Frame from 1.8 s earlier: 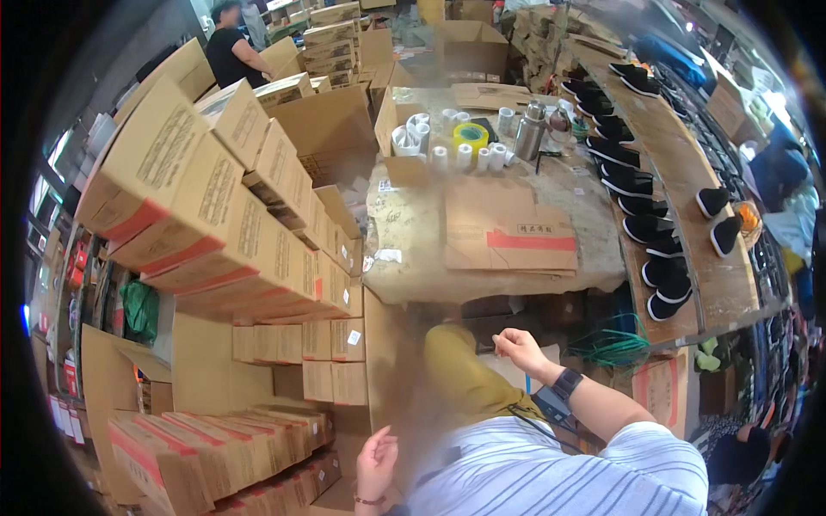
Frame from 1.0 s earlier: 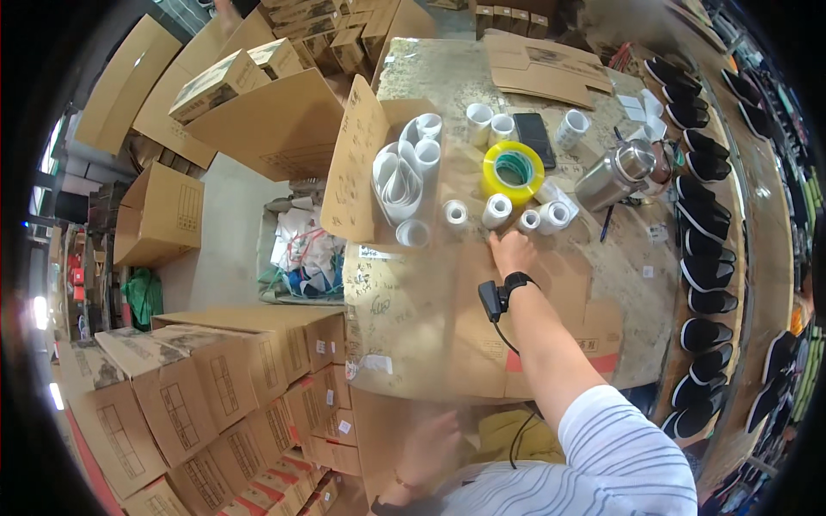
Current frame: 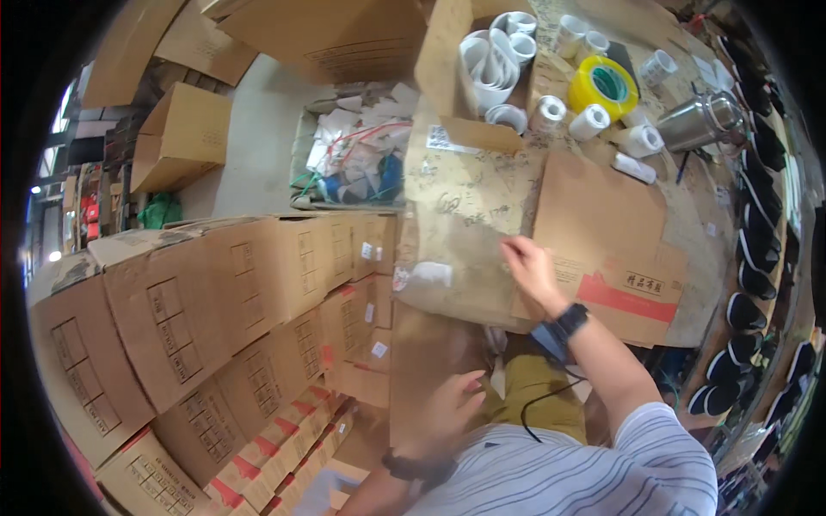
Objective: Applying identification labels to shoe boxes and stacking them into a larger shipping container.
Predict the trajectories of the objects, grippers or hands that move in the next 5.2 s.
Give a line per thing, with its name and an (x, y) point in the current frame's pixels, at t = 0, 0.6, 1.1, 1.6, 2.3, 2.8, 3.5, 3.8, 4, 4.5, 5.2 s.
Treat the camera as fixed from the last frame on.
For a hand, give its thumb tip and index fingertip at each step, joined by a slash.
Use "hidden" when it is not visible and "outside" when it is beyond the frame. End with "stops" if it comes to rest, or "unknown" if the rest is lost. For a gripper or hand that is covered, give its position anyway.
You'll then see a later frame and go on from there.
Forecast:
thin white label roll: (634, 168) (643, 168) (626, 134) (593, 235) (518, 282) (479, 301) (357, 403) (368, 423) (386, 411) (386, 436) outside
left hand: (481, 396)/(481, 374) (515, 371)/(517, 347) (526, 360)/(530, 336) (552, 289)/(532, 246) (498, 311)/(484, 275) (471, 319)/(455, 294) (374, 377)/(339, 350) (403, 404)/(390, 379) (413, 403)/(396, 389) (399, 423)/(395, 414) (381, 489)/(379, 485)
right hand: (505, 247)/(503, 242) (653, 175)/(649, 182) (614, 150)/(618, 149) (598, 254)/(585, 241) (530, 283)/(521, 277) (498, 298)/(499, 290) (415, 356)/(409, 359) (413, 382)/(416, 380) (417, 371)/(427, 360) (414, 398)/(410, 391) (373, 488)/(369, 487)

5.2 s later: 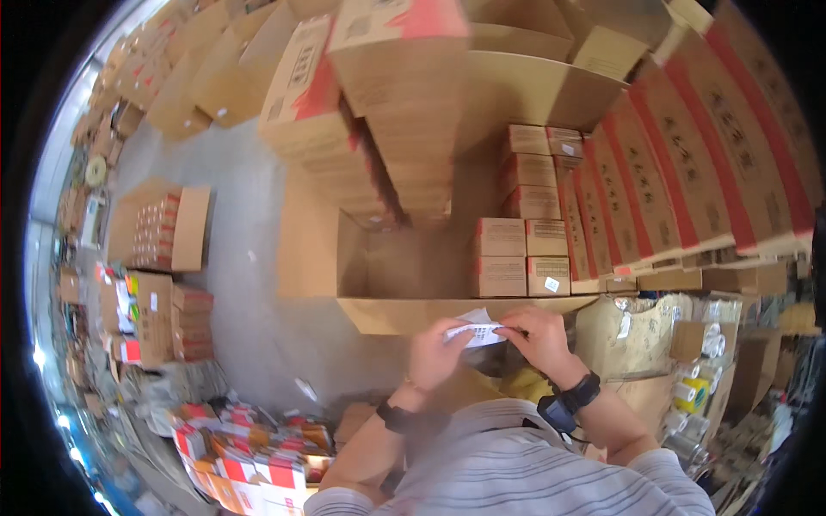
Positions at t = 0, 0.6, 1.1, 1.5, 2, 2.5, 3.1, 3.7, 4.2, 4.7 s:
thin white label roll: (475, 334) (433, 334) (424, 343) (419, 335) (412, 329) (399, 291) (360, 289) (376, 245) (383, 262) (406, 260)
left hand: (467, 333)/(468, 327) (434, 339)/(433, 335) (431, 347)/(430, 342) (418, 341)/(417, 331) (417, 341)/(415, 326) (403, 308)/(408, 282) (343, 294)/(340, 273) (361, 244)/(353, 208) (373, 261)/(381, 244) (390, 252)/(388, 249)
right hand: (504, 332)/(508, 326) (443, 331)/(428, 321) (435, 335)/(418, 324) (428, 330)/(420, 314) (427, 330)/(403, 317) (416, 298)/(409, 279) (445, 141)/(486, 153) (406, 241)/(395, 227) (400, 268)/(404, 259) (415, 293)/(424, 286)

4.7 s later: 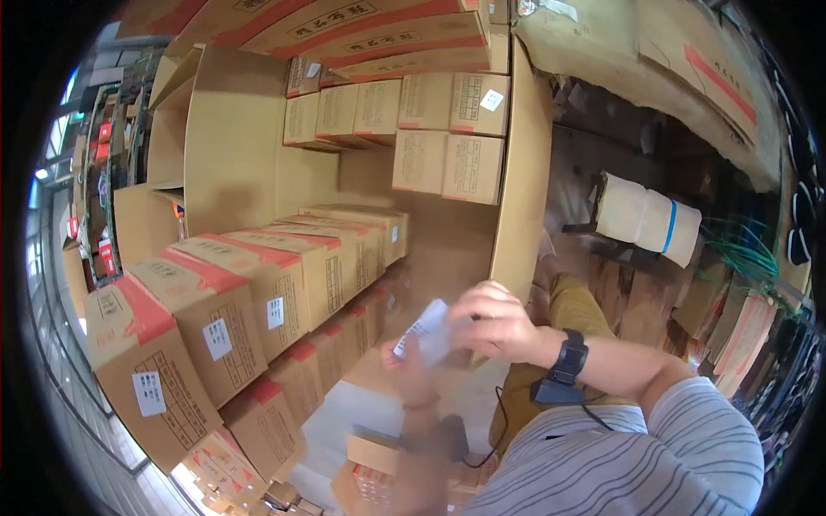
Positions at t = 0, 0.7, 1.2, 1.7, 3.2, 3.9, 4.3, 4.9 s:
thin white label roll: (421, 332) (406, 361) (438, 379) (467, 394) (385, 356) (562, 74) outside outside
white backing paper scrap: hidden hidden hidden hidden hidden (658, 211) (625, 26) outside
left hand: (413, 338)/(410, 338) (395, 374)/(399, 369) (453, 396)/(438, 385) (448, 388)/(430, 377) (387, 384)/(373, 360) (641, 212)/(482, 89) (618, 41)/(608, 11) outside
right hand: (463, 341)/(453, 333) (381, 311)/(394, 267) (349, 278)/(378, 261) (387, 258)/(403, 254) (410, 363)/(428, 352) (587, 65)/(574, 56) outside outside

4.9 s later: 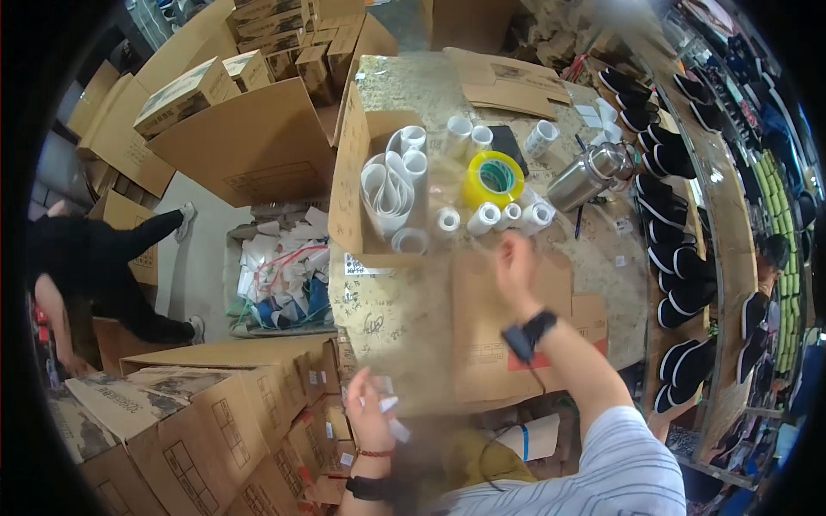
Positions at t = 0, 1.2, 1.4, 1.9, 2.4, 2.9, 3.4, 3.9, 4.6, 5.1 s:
thick white label roll: (536, 217) (536, 217) (543, 217) (441, 412) outside outside outside outside outside outside
left hand: (373, 381)/(368, 366) (376, 427)/(379, 416) (392, 424)/(392, 413) (414, 471)/(393, 445) outside outside outside outside outside outside
right hand: (501, 261)/(505, 244) (455, 289)/(453, 282) (555, 229)/(563, 220) (461, 405)/(458, 404) outside outside outside (351, 488)/(342, 487) (322, 450)/(328, 448) outside

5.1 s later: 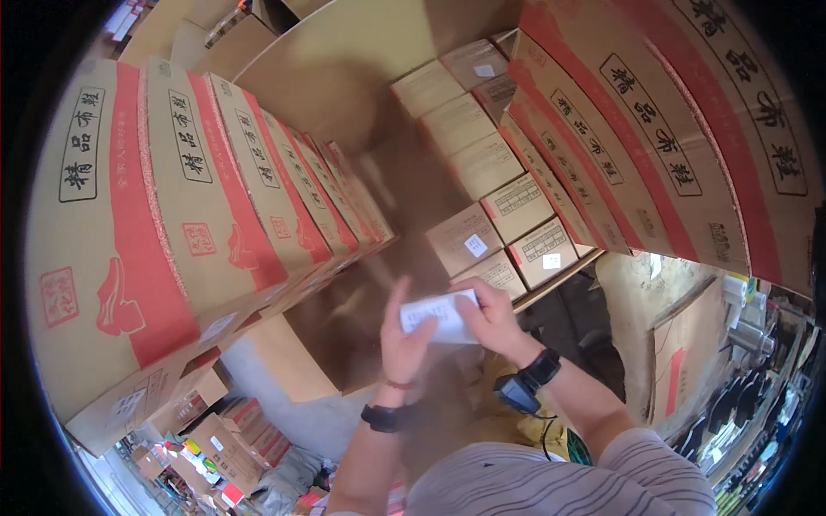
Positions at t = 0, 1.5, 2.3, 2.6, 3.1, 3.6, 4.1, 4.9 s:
thick white label roll: (439, 316) (432, 298) (411, 247) (420, 252) (420, 258) (449, 317) (457, 312) (671, 405)
left hand: (429, 313)/(405, 284) (424, 321)/(409, 296) (410, 262)/(402, 248) (414, 264)/(405, 252) (391, 271)/(395, 267) (435, 336)/(432, 326) (414, 319)/(413, 296) (641, 399)/(643, 367)
right hand: (459, 295)/(454, 292) (497, 187)/(500, 171) (421, 235)/(419, 226) (426, 244)/(427, 237) (417, 161)/(422, 159) (430, 126)/(427, 109) (496, 278)/(466, 269) (672, 432)/(699, 406)

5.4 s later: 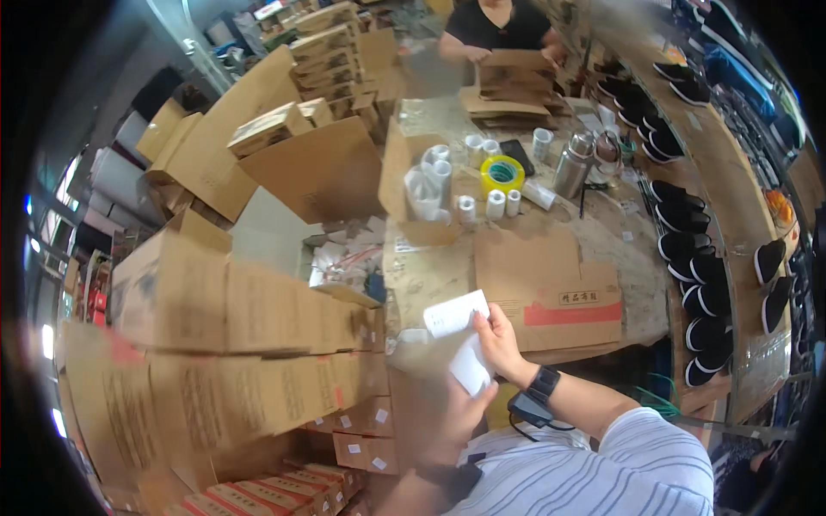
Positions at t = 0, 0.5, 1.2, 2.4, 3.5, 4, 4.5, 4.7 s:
thick white label roll: (456, 313) (541, 212) (530, 197) stops
loose printed label roll: (539, 195) (539, 195) (539, 195) (539, 195) (501, 232) (458, 223) (446, 220) (424, 229)
white backing paper scrap: (470, 368) (437, 323) (442, 324) hidden hidden hidden hidden hidden
left hand: (485, 387)/(455, 360) (442, 325)/(444, 325) (414, 322)/(428, 312) (395, 342)/(401, 338) (479, 242)/(474, 236) (438, 250)/(435, 246) (424, 243)/(421, 237) (406, 259)/(401, 251)
right hand: (473, 320)/(470, 320) (543, 220)/(546, 218) (436, 330)/(421, 313) (569, 240)/(569, 241) (521, 238)/(516, 232) (701, 95)/(704, 131) unknown

